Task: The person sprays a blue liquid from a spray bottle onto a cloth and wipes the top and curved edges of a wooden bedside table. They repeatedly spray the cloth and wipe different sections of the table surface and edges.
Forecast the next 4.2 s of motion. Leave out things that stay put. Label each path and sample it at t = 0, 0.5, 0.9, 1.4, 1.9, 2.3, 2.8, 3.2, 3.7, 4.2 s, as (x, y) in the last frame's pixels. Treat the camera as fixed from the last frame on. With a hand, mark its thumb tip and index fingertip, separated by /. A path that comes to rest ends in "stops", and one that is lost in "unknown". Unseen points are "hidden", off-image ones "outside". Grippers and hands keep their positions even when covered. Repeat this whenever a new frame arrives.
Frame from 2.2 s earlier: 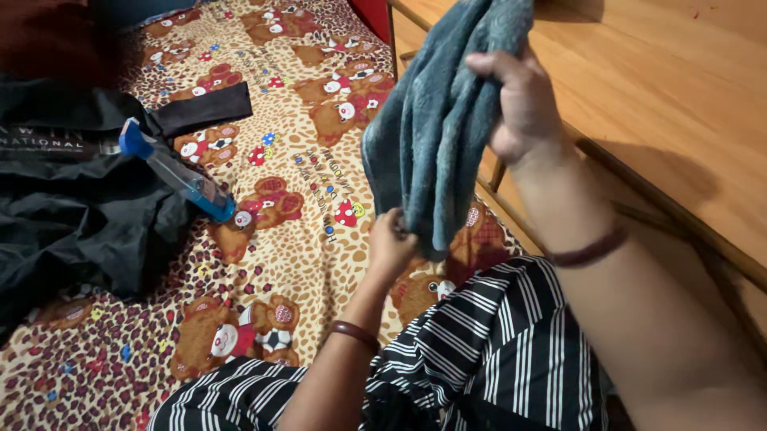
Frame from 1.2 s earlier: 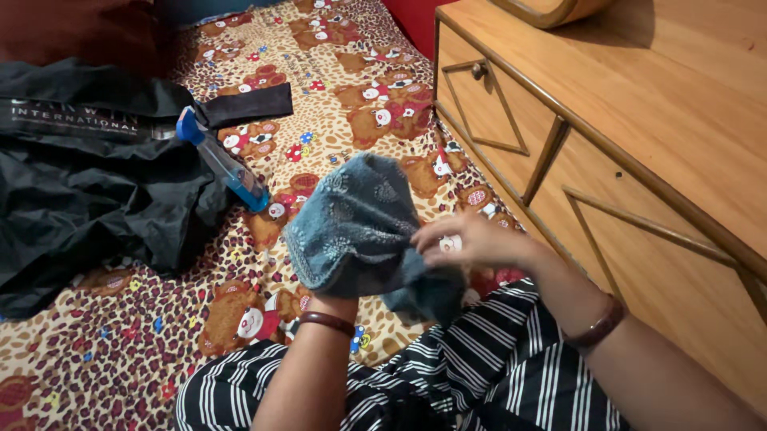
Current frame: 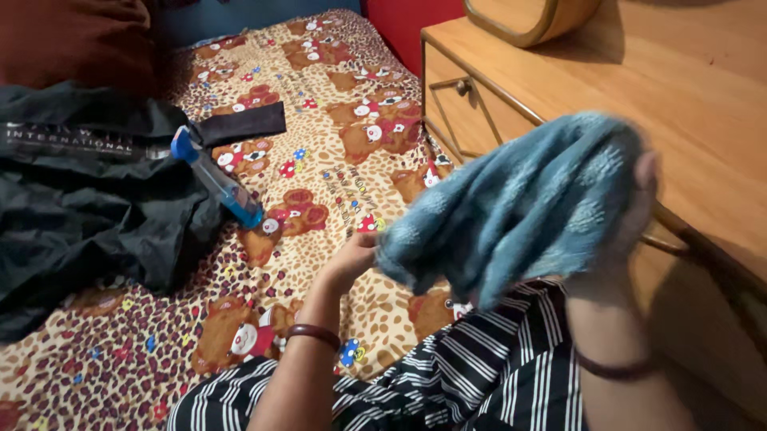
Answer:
blue patterned cloth: (515, 210) (574, 212) (566, 246) (559, 232) (553, 235) (541, 220) (541, 221) (535, 200) (527, 203) (552, 216)
left hand: (390, 250)/(398, 227) (472, 174)/(483, 154) (524, 135)/(521, 107) (524, 138)/(526, 114) (522, 138)/(524, 116) (515, 148)/(522, 114) (517, 147)/(522, 118) (508, 150)/(521, 117) (499, 155)/(516, 124) (426, 184)/(435, 152)
right hand: (635, 159)/(594, 140) (553, 144)/(586, 123) (565, 180)/(586, 167) (559, 178)/(578, 163) (554, 180)/(569, 162) (540, 169)/(551, 151) (540, 163)/(547, 149) (530, 141)/(539, 132) (526, 139)/(535, 136) (560, 136)/(553, 107)

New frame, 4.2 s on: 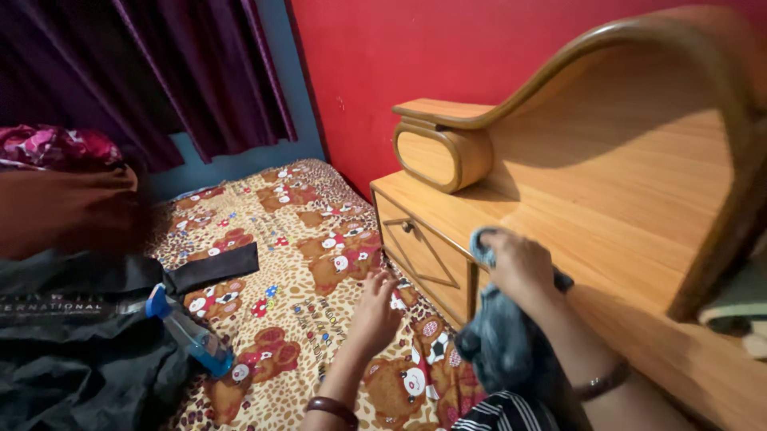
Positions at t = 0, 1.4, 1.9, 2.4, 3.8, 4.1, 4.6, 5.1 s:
blue patterned cloth: (503, 329) (619, 159) (641, 134) (639, 139) (644, 163) (736, 114) (628, 162) (596, 159)
left hand: (393, 308)/(397, 279) (560, 69)/(548, 60) (574, 70)/(565, 62) (573, 72)/(565, 62) (574, 78)/(565, 71) (569, 82)/(565, 72) (491, 140)/(480, 98) (408, 203)/(400, 163)
right hand: (493, 260)/(482, 238) (617, 43)/(615, 31) (604, 46)/(634, 24) (593, 19)/(628, 15) (656, 34)/(684, 47) (605, 26)/(628, 32) (596, 40)/(636, 35) (460, 103)/(468, 100)

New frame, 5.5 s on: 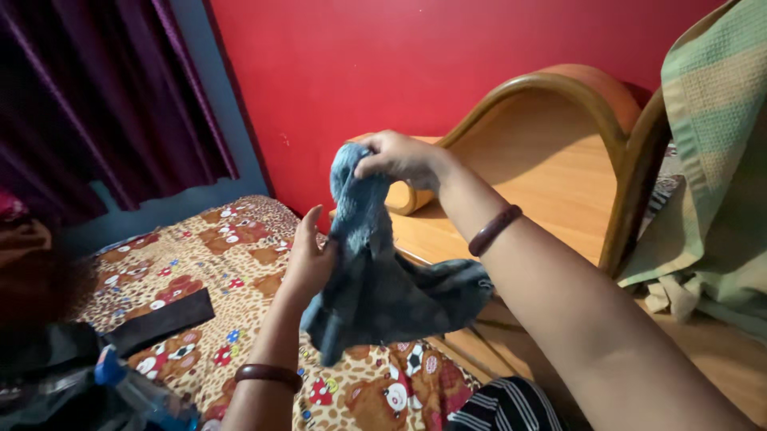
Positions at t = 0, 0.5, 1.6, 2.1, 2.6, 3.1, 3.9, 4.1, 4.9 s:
blue patterned cloth: (378, 275) (337, 340) (403, 197) (419, 205) (413, 210) (422, 217) (451, 198) (416, 210) (417, 201)
left hand: (333, 246)/(319, 209) (307, 287)/(307, 264) (368, 122)/(388, 116) (427, 133)/(428, 144) (425, 142)/(424, 153) (414, 147)/(415, 152) (433, 152)/(439, 154) (409, 145)/(411, 153) (446, 136)/(440, 147)
right hand: (358, 171)/(344, 161) (301, 234)/(283, 235) (482, 79)/(490, 80) (489, 92)/(494, 103) (492, 91)/(501, 101) (486, 90)/(490, 101) stops

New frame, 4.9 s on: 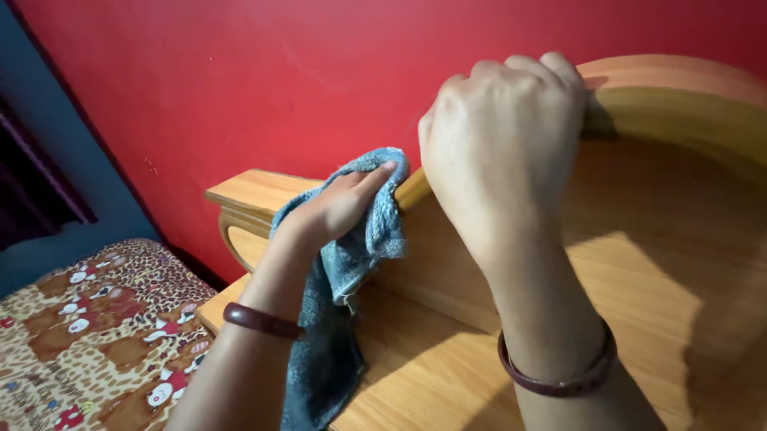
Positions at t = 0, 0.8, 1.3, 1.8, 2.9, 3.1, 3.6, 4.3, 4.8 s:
blue patterned cloth: (336, 281) (322, 281) (324, 354) outside outside (164, 347) (264, 278) (230, 266) (239, 250)
left hand: (374, 171)/(367, 181) (317, 193)/(319, 205) (280, 272)/(331, 289) outside (145, 363)/(144, 355) (247, 260)/(236, 256) (321, 190)/(324, 198) (305, 180)/(298, 201) (303, 167)/(313, 190)
right hand: (453, 98)/(469, 138) (464, 94)/(486, 132) (460, 96)/(481, 125) outside/(224, 402) (287, 280)/(284, 250) (374, 156)/(395, 147) (409, 169)/(420, 192) (401, 169)/(405, 193) (396, 167)/(403, 190)

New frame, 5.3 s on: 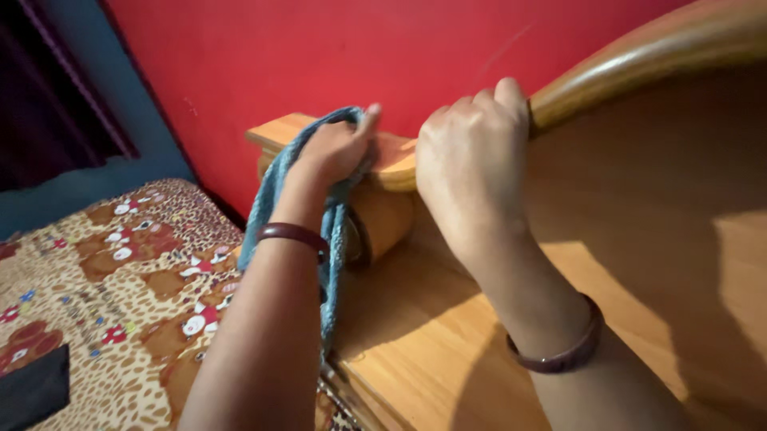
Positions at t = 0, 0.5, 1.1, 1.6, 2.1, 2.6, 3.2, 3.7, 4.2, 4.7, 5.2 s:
blue patterned cloth: (330, 221) (341, 212) (348, 241) (202, 402) outside stops
left hand: (374, 104)/(367, 139) (372, 98)/(368, 134) (328, 127)/(348, 147) (23, 300)/(183, 279) outside outside outside outside outside outside outside
right hand: (451, 129)/(458, 155) (454, 135)/(463, 157) (461, 135)/(467, 156) (277, 298)/(270, 237) outside/(238, 418) outside outside outside outside/(249, 387) (313, 400)/(381, 326) (333, 414)/(408, 332)

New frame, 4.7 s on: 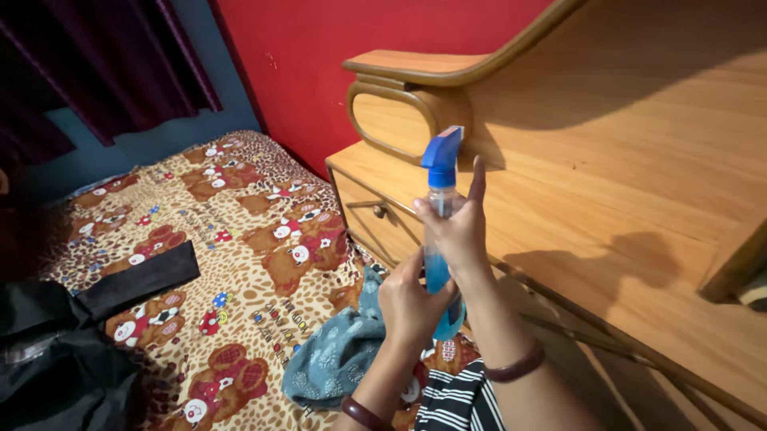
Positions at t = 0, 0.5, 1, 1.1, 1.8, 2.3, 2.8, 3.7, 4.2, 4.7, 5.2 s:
spray bottle with blue nozzle: (442, 233) (493, 240) (621, 261) (635, 267) (476, 259) (387, 255) (370, 258) (181, 376) (92, 369) (71, 377) (79, 386)
left hand: (455, 276)/(432, 253) (483, 282)/(456, 260) (552, 308)/(526, 266) (563, 309)/(538, 264) (462, 301)/(434, 287) (403, 295)/(379, 284) (391, 295)/(369, 281) (244, 383)/(209, 374) (166, 384)/(129, 380) (158, 392)/(123, 398) (150, 402)/(113, 413)
right hand: (416, 204)/(457, 167) (433, 200)/(476, 162) (527, 196)/(597, 167) (534, 195)/(610, 165) (405, 215)/(451, 170) (341, 230)/(380, 182) (328, 233)/(364, 189) (213, 379)/(221, 309) (137, 381)/(125, 325) (117, 401)/(97, 353) (142, 406)/(126, 361)

